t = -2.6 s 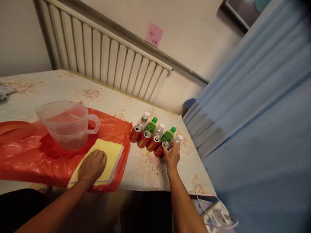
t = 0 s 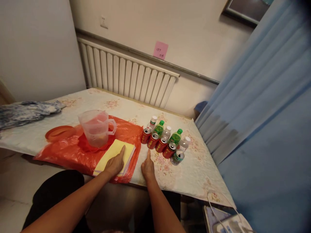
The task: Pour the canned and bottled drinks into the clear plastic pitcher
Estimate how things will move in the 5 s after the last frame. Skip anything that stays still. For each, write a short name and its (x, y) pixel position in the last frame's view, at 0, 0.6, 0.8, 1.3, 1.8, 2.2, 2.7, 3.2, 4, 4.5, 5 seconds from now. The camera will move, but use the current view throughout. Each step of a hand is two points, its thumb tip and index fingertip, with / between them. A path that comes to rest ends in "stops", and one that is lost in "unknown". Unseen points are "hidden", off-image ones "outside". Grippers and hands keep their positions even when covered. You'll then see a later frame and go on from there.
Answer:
teal drink can: (178, 157) (178, 157) (178, 157) (178, 157) (175, 162) (148, 143) (113, 115) (107, 112) (102, 110) (100, 111) (102, 113)
left hand: (121, 160)/(123, 146) (121, 160)/(123, 148) (122, 160)/(125, 153) (120, 153)/(121, 151) (119, 153)/(120, 152) (118, 155)/(119, 156) (117, 157)/(120, 156) (117, 156)/(121, 156) stops
right hand: (145, 164)/(150, 150) (144, 164)/(148, 150) (162, 162)/(167, 157) (174, 158)/(180, 154) (169, 163)/(176, 161) (143, 148)/(151, 138) (116, 120)/(112, 108) (112, 111)/(102, 105) (105, 107)/(95, 105) (101, 109)/(91, 107) (102, 110)/(93, 108)

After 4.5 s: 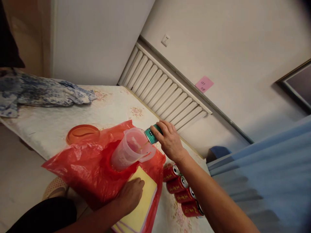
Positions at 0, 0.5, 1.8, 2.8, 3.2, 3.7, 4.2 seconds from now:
teal drink can: (153, 135) (151, 136) (131, 134) stops
red can with black top: (192, 209) (192, 209) (192, 209) (196, 207) (196, 208) (183, 179) (163, 143)
left hand: (139, 189)/(142, 191) (139, 189)/(142, 191) (139, 188)/(142, 190) (142, 183)/(143, 185) (142, 183)/(143, 185) (139, 186)/(142, 187) (139, 187)/(142, 188)
right hand: (158, 134)/(149, 128) (157, 135)/(149, 128) (146, 146)/(148, 141) (189, 206)/(195, 207) (189, 208)/(195, 208) (175, 184)/(185, 172) (165, 149)/(167, 135)

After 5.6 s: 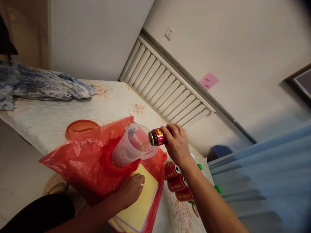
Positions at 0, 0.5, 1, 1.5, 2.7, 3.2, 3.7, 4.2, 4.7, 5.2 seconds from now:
red can with black top: (157, 137) (156, 137) (155, 137) (154, 137) hidden hidden (142, 124) stops

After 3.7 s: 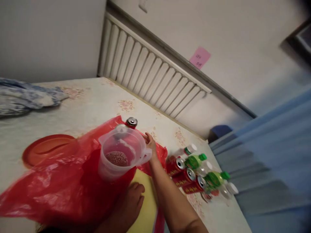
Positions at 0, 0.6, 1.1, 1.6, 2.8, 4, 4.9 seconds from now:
red can with silver top: (195, 186) (195, 186) (197, 185) (198, 187) (184, 173) (146, 141) (145, 139)
left hand: (139, 198)/(143, 198) (142, 191)/(144, 192) (142, 190)/(144, 191) (141, 191)/(143, 192) (140, 192)/(143, 194) (139, 196)/(144, 196) (140, 197)/(143, 197)

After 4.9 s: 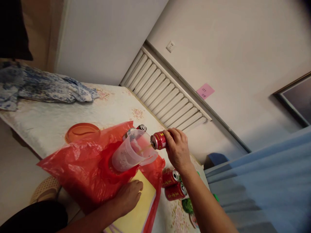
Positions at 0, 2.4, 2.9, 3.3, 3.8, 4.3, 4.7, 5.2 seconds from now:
red can with silver top: (159, 140) hidden (142, 139) stops
red can with silver top: (175, 192) (175, 192) (175, 192) (175, 192) (177, 189) (180, 182) (172, 152) (162, 144)

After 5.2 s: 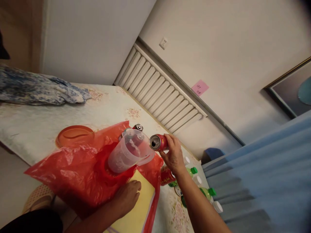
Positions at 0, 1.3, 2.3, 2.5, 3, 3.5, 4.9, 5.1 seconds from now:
red can with silver top: (158, 142) (156, 140) (154, 140) (154, 139) (152, 141) (159, 138) hidden (147, 135)
right hand: (161, 148)/(163, 134) (164, 139)/(160, 129) (162, 138)/(158, 129) (162, 137)/(158, 129) (161, 139)/(155, 129) (155, 144)/(158, 138) unknown

